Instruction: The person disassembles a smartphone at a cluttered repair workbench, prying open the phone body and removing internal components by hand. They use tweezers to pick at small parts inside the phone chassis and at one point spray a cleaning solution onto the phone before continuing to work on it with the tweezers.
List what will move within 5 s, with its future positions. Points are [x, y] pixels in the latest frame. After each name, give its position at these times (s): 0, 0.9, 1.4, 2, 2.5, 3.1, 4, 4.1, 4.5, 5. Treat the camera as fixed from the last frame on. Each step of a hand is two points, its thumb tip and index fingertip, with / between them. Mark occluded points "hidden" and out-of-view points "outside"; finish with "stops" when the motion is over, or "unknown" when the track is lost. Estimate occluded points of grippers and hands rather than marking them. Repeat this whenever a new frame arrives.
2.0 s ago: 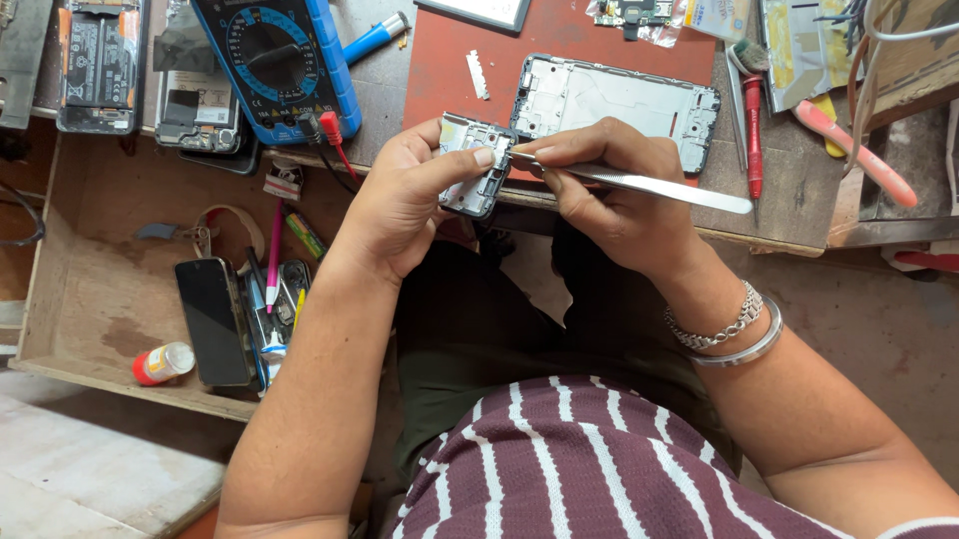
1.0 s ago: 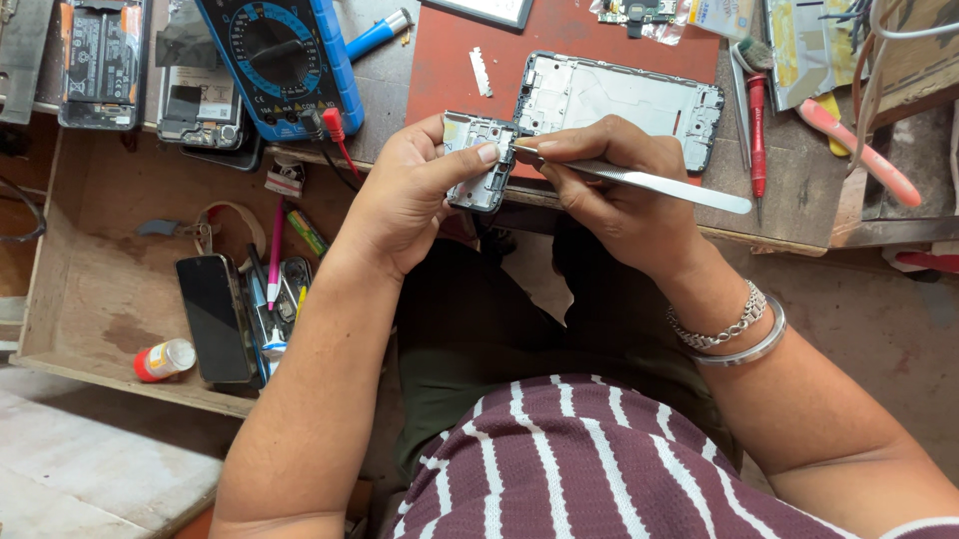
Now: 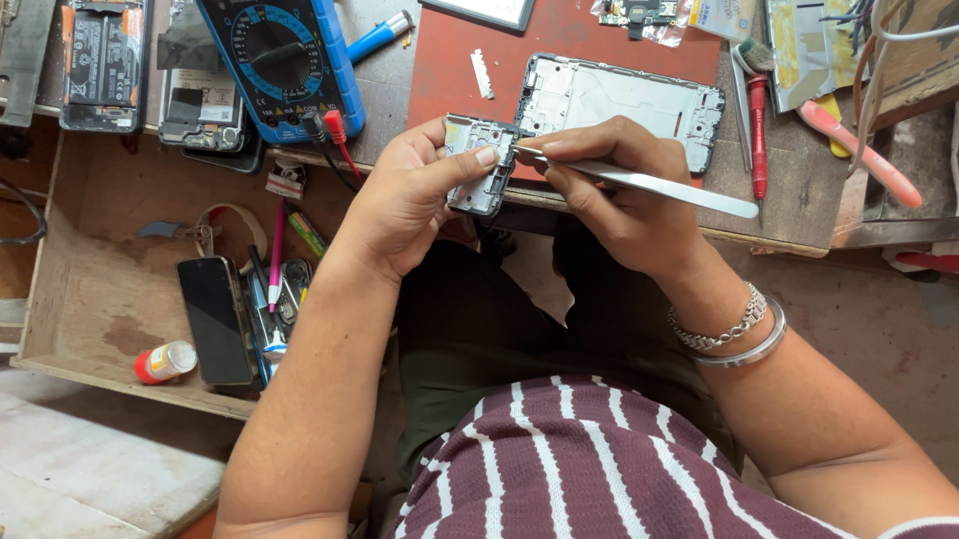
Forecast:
long metal tweezers: [637, 180] [642, 172] [637, 176] [639, 171] [642, 173] [655, 159] [645, 162] stops
left hand: [491, 155]/[500, 133] [497, 156]/[496, 131] [490, 152]/[502, 133] [499, 157]/[494, 92] [502, 163]/[510, 139] [498, 162]/[504, 135] [498, 164]/[506, 141] stops
right hand: [555, 170]/[555, 152] [555, 169]/[569, 156] [552, 176]/[562, 159] [556, 174]/[567, 154] [562, 176]/[569, 158] [570, 161]/[582, 139] [564, 172]/[577, 153] [566, 171]/[578, 152] stops

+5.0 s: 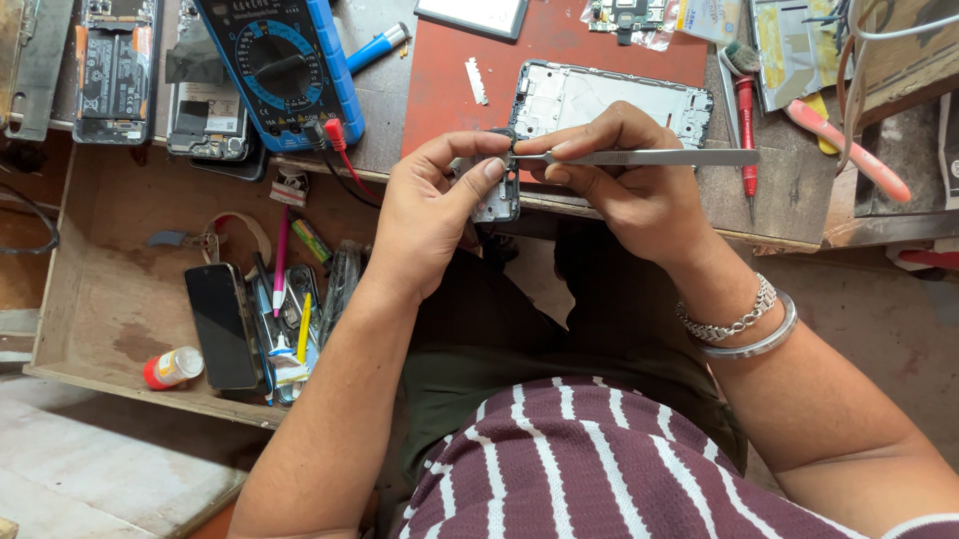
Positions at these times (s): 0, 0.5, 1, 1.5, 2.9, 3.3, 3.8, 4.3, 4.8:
left hand: [499, 164]/[506, 144] [500, 165]/[508, 146] [493, 165]/[504, 139] [500, 167]/[510, 146] [503, 160]/[513, 138] [503, 162]/[513, 140] [497, 170]/[487, 111] [499, 167]/[471, 103] [500, 165]/[473, 102]
right hand: [561, 166]/[576, 154] [556, 178]/[565, 161] [557, 172]/[572, 149] [554, 171]/[565, 155] [550, 167]/[564, 150] [551, 164]/[565, 148] [567, 149]/[582, 128] [565, 150]/[578, 130] [554, 153]/[565, 141]

